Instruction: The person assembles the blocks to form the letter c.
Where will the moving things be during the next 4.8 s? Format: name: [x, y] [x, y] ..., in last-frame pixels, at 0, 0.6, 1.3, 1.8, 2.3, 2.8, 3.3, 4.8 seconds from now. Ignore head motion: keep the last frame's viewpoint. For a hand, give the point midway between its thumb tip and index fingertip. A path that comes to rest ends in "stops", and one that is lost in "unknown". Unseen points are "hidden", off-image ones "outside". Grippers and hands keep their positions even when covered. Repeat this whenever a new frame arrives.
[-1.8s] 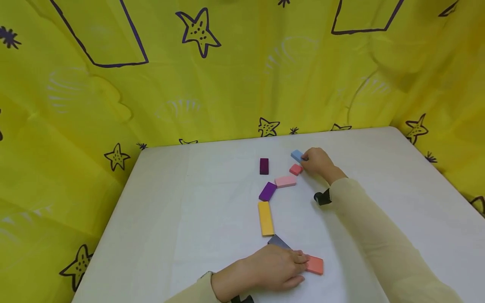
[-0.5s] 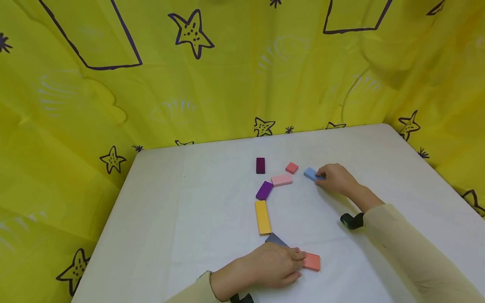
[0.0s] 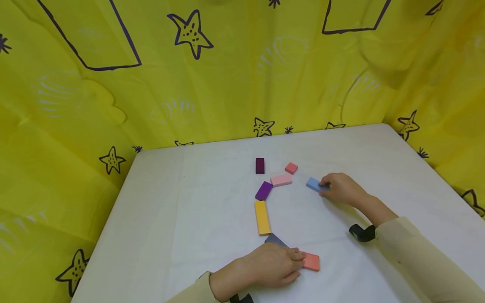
light blue rectangular block: [316, 185] [320, 197] [324, 213] [326, 218] [328, 224] [330, 230] [330, 238] [332, 258]
right hand: [324, 190] [328, 203] [333, 220] [335, 224] [337, 230] [338, 236] [340, 245] [342, 264]

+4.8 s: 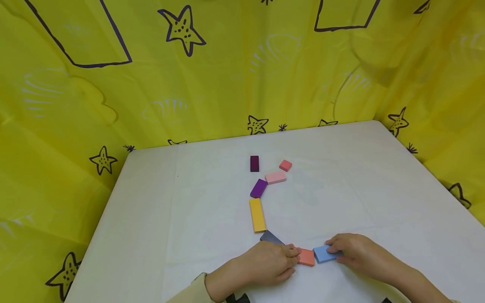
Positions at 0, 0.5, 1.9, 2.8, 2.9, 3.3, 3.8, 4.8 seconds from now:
left hand: [301, 268] [302, 268] [304, 266] [290, 225] [286, 219] [280, 198] [280, 191] [279, 188]
right hand: [336, 259] [336, 259] [334, 260] [295, 197] [290, 191] [274, 171] [263, 164] [258, 166]

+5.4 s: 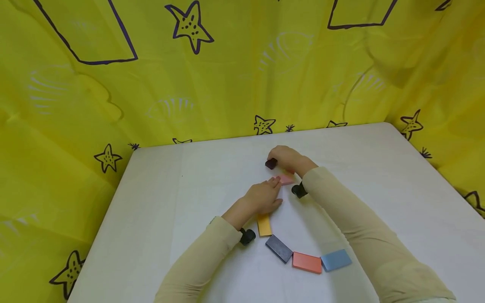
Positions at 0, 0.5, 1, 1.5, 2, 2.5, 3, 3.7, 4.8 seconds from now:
dark maroon rectangular block: [271, 163] [280, 160] [293, 159] [303, 161] [308, 165] [310, 170] [309, 173] [305, 176] [302, 179]
right hand: [277, 161] [287, 160] [299, 160] [309, 162] [314, 166] [315, 171] [314, 175] [311, 179] [306, 182]

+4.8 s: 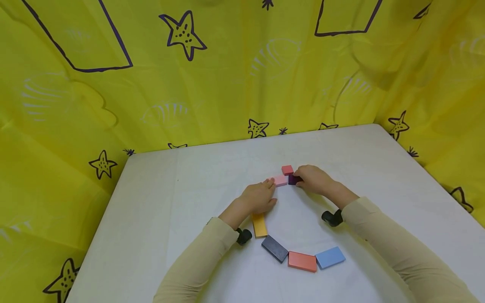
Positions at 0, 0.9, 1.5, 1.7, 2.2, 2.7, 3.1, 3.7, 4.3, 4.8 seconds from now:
small coral pink square block: [287, 170] [287, 170] [287, 170] [287, 170] [287, 170] [287, 170] [286, 170] [285, 170] [292, 166] [308, 167]
right hand: [299, 183] [298, 183] [298, 183] [298, 182] [296, 173] [296, 169] [293, 167] [290, 168] [297, 166] [313, 169]

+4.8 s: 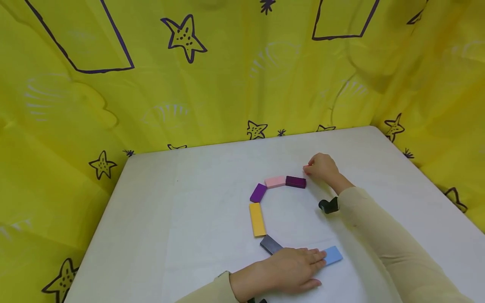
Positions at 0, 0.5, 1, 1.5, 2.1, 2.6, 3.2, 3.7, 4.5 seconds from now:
small coral pink square block: [306, 167] [316, 174] [321, 183] [323, 193] [325, 198] [326, 202] [329, 209] [332, 219] [338, 235]
right hand: [311, 170] [321, 175] [325, 184] [327, 194] [328, 200] [329, 204] [331, 212] [334, 221] [337, 236]

